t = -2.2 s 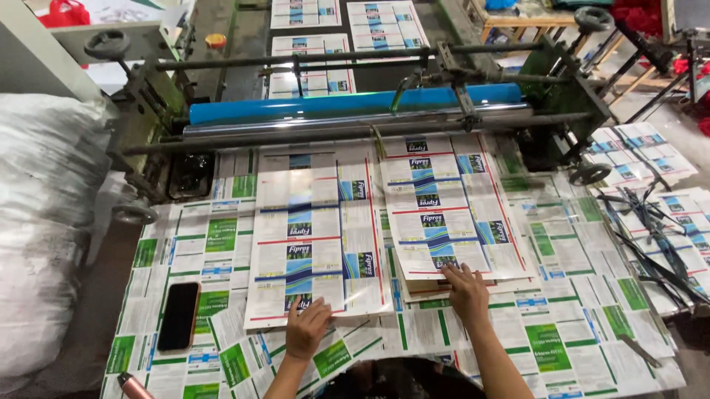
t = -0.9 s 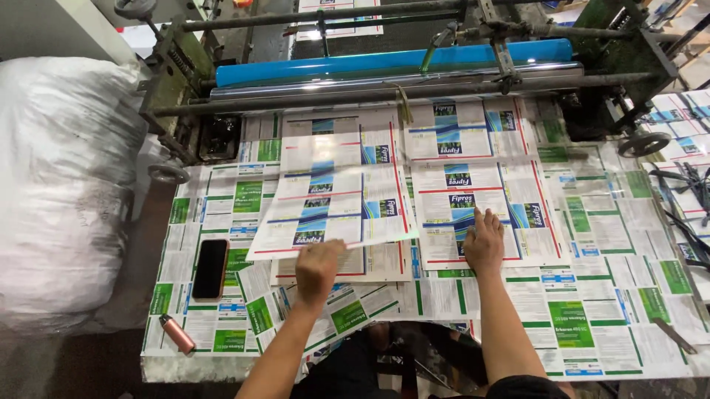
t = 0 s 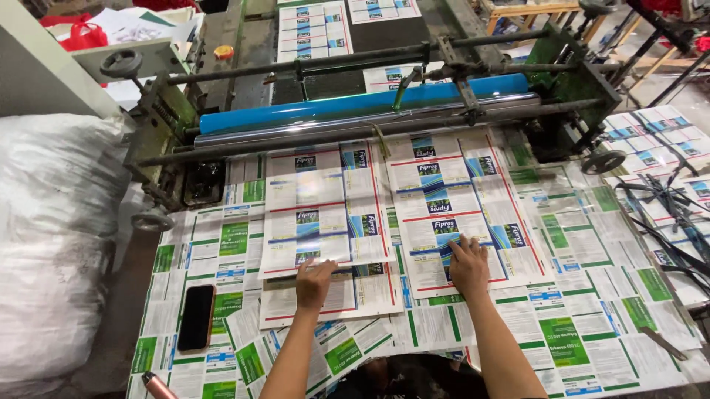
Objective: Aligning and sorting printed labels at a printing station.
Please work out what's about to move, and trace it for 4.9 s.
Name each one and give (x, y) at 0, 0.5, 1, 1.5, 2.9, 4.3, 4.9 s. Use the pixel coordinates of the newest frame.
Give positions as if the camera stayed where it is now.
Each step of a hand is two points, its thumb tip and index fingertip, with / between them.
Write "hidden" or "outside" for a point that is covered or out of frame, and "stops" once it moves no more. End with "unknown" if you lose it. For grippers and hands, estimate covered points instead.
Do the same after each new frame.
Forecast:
printed Fipres label sheet: (324, 211) (316, 56) stops
printed Fipres label sheet: (466, 211) (466, 211) (459, 214) (457, 208) (393, 68) stops
printed Fipres label sheet: (336, 295) (336, 295) (336, 295) (336, 295) (341, 230) (326, 215) (314, 76)
left hand: (327, 267)/(335, 263) (346, 319)/(341, 292) (339, 308)/(339, 296) (340, 305)/(339, 294) (337, 306)/(338, 298) (329, 284)/(335, 279) (343, 302)/(336, 283)
right hand: (453, 252)/(452, 237) (450, 299)/(451, 266) (464, 273)/(462, 270) (465, 291)/(450, 278) (453, 256)/(444, 239) (454, 253)/(447, 242) (441, 289)/(446, 257)

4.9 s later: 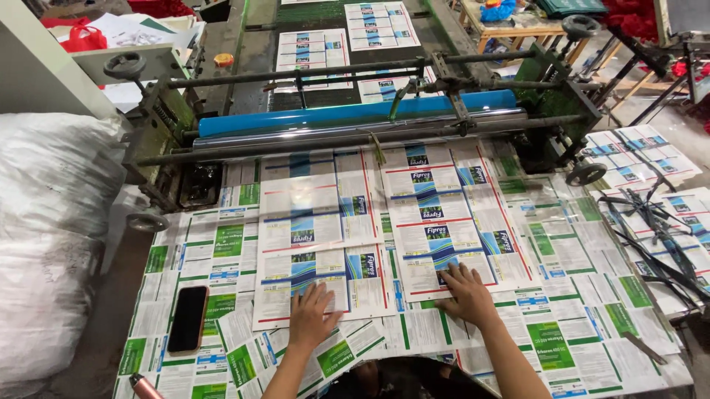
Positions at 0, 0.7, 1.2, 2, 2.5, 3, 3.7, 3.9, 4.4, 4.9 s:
printed Fipres label sheet: (455, 219) (450, 228) (449, 217) (449, 198) (391, 91) stops
printed Fipres label sheet: (324, 283) (317, 267) (324, 241) (325, 235) (323, 238) (317, 251) (319, 221) (318, 213) (316, 90) (316, 90)
left hand: (339, 311)/(332, 291) (331, 311)/(329, 300) (334, 310)/(330, 306) (333, 313)/(330, 308) (328, 307)/(327, 303) (321, 301)/(328, 297) (327, 283)/(327, 285) (325, 269)/(328, 266) (342, 320)/(336, 296) (339, 319)/(337, 298)
right hand: (436, 297)/(441, 266) (457, 269)/(454, 266) (449, 303)/(438, 289) (440, 271)/(432, 257) (443, 265)/(442, 247) (441, 263)/(440, 249) (442, 264)/(441, 251) (440, 264)/(440, 251) (437, 298)/(440, 271) (440, 297)/(435, 279)

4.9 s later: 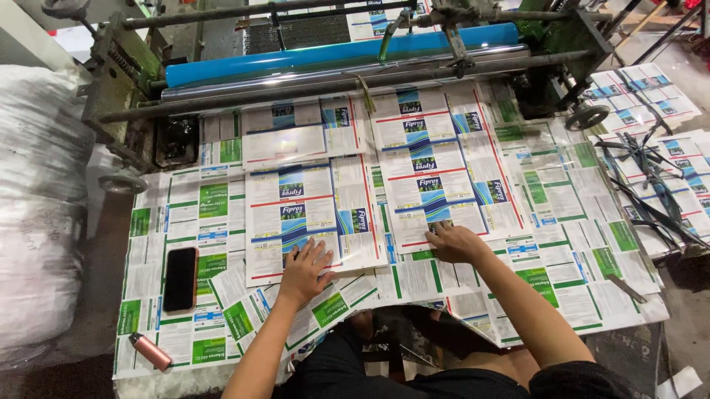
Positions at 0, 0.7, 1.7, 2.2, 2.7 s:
printed Fipres label sheet: (446, 172) (446, 172) (445, 165) (438, 152) (425, 143)
left hand: (333, 274)/(330, 254) (331, 271)/(330, 254) (331, 268)/(330, 262) (332, 275)/(330, 260) (317, 265)/(319, 254)
right hand: (433, 249)/(429, 232) (437, 247)/(426, 231) (450, 248)/(440, 234) (434, 225)/(427, 212) (432, 221)/(434, 199)

